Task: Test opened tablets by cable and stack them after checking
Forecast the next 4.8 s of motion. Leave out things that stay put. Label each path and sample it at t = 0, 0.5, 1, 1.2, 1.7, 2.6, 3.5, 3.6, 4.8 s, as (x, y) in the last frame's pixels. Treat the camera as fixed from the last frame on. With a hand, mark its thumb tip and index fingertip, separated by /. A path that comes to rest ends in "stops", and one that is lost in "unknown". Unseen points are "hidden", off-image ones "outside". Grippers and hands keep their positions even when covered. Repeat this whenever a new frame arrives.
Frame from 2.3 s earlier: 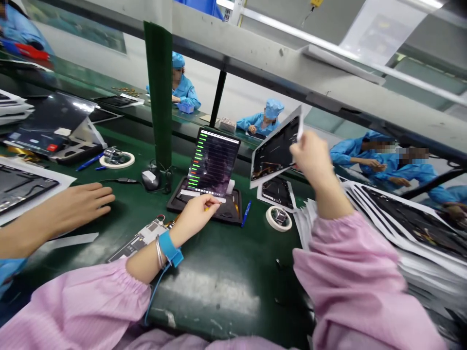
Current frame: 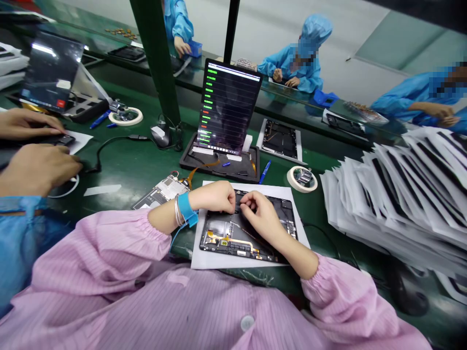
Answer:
opened tablet on white foam sheet: (248, 229) (248, 228) (245, 234) (244, 233) (253, 240) stops
black cable with straight plug: (362, 277) (362, 277) (337, 268) (329, 265) (310, 258) (305, 259) (307, 252) stops
left hand: (232, 211)/(232, 214) (235, 214)/(232, 216) (232, 211)/(230, 213) (239, 185)/(241, 180) (259, 178)/(256, 167) (276, 210)/(263, 210) (278, 205)/(265, 206) stops
right hand: (244, 204)/(243, 202) (296, 240)/(309, 252) (289, 256)/(299, 273) (287, 257)/(297, 271) (304, 263)/(301, 253) (301, 259)/(295, 255) (305, 252)/(297, 245) (303, 253)/(295, 244) (307, 253)/(298, 246)

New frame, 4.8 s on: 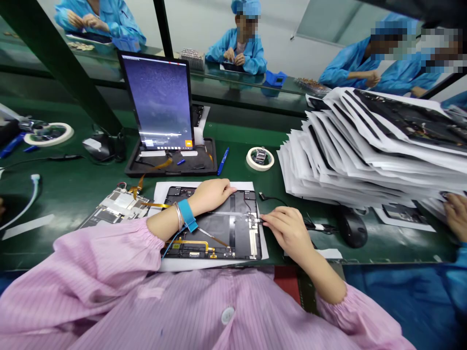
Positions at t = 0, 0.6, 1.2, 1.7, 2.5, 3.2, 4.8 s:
black cable with straight plug: (266, 221) (265, 220) (263, 219) (264, 219) (264, 219) hidden (263, 238)
black cable with right-angle plug: (263, 197) (263, 197) (263, 197) (263, 197) (263, 197) (264, 196) (261, 219)
left hand: (236, 188)/(227, 193) (164, 131)/(173, 125) (152, 140)/(144, 138) (173, 142)/(164, 125) (177, 132)/(172, 110) (242, 189)/(235, 193) (243, 189)/(236, 191)
right hand: (268, 223)/(260, 219) (264, 224)/(261, 218) (264, 224)/(261, 217) (264, 225)/(261, 217) (264, 224)/(261, 217) (268, 205)/(263, 192) unknown

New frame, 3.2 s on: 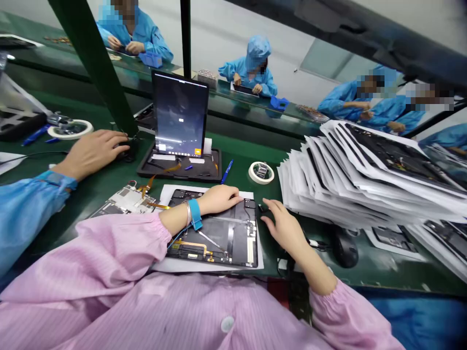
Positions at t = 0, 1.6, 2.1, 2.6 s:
black cable with right-angle plug: (263, 207) (253, 225) stops

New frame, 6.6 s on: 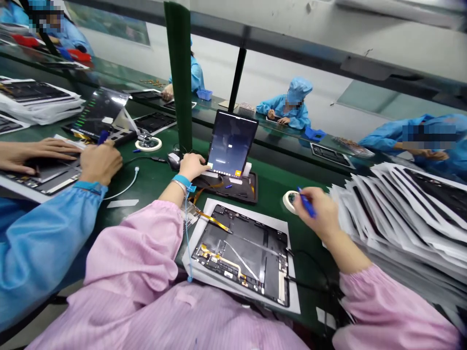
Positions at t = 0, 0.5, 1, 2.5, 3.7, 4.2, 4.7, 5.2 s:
opened tablet on white foam sheet: (244, 251) (244, 251) (244, 251) (244, 251) (285, 169) (309, 178) stops
opened tablet on white foam sheet: (441, 197) (441, 197) (441, 197) (441, 197) (441, 197) (441, 197) (441, 197) outside
blue pen: (306, 203) (323, 256) (313, 257) (271, 201) (274, 198) stops
left hand: (209, 167)/(203, 164) (244, 217)/(234, 212) (238, 240)/(232, 230) (231, 230)/(231, 234) (232, 185)/(232, 188) (269, 215)/(268, 213) (376, 254)/(368, 255) outside
right hand: (296, 199)/(299, 198) (296, 242)/(301, 242) (289, 245)/(294, 252) (268, 214)/(271, 209) (306, 160)/(309, 161) unknown

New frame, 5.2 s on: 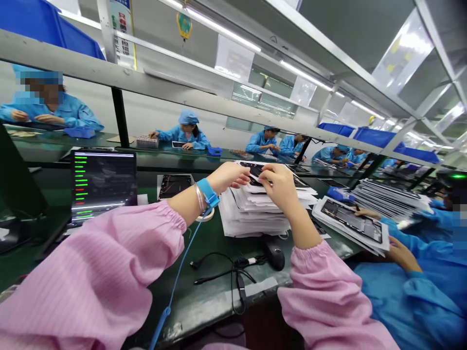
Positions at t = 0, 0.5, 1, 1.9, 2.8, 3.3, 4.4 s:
opened tablet on white foam sheet: (269, 174) (277, 177) (244, 208) (145, 283) (150, 284) stops
black cable with straight plug: (201, 281) (201, 281) hidden hidden hidden hidden (212, 267)
left hand: (252, 169)/(251, 176) (263, 168)/(265, 162) (171, 209)/(181, 208) (113, 257)/(119, 260) (108, 272)/(115, 273) (116, 268)/(119, 269) (175, 241)/(170, 241)
right hand: (262, 177)/(260, 180) (252, 186)/(256, 180) unknown

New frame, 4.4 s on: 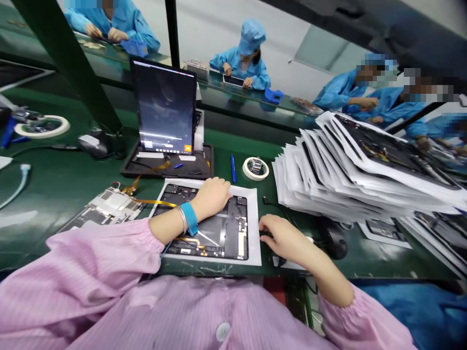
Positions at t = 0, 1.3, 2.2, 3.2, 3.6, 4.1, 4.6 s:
black cable with straight plug: (266, 233) (256, 226) (256, 227) (254, 225) stops
left hand: (230, 195)/(225, 193) (237, 192)/(230, 194) (234, 192)/(228, 195) (149, 142)/(141, 137) (148, 145)/(141, 136) (152, 141)/(140, 135) (171, 143)/(167, 129)
right hand: (268, 233)/(264, 231) (258, 233)/(249, 225) (259, 229)/(253, 221) (254, 233)/(253, 219) stops

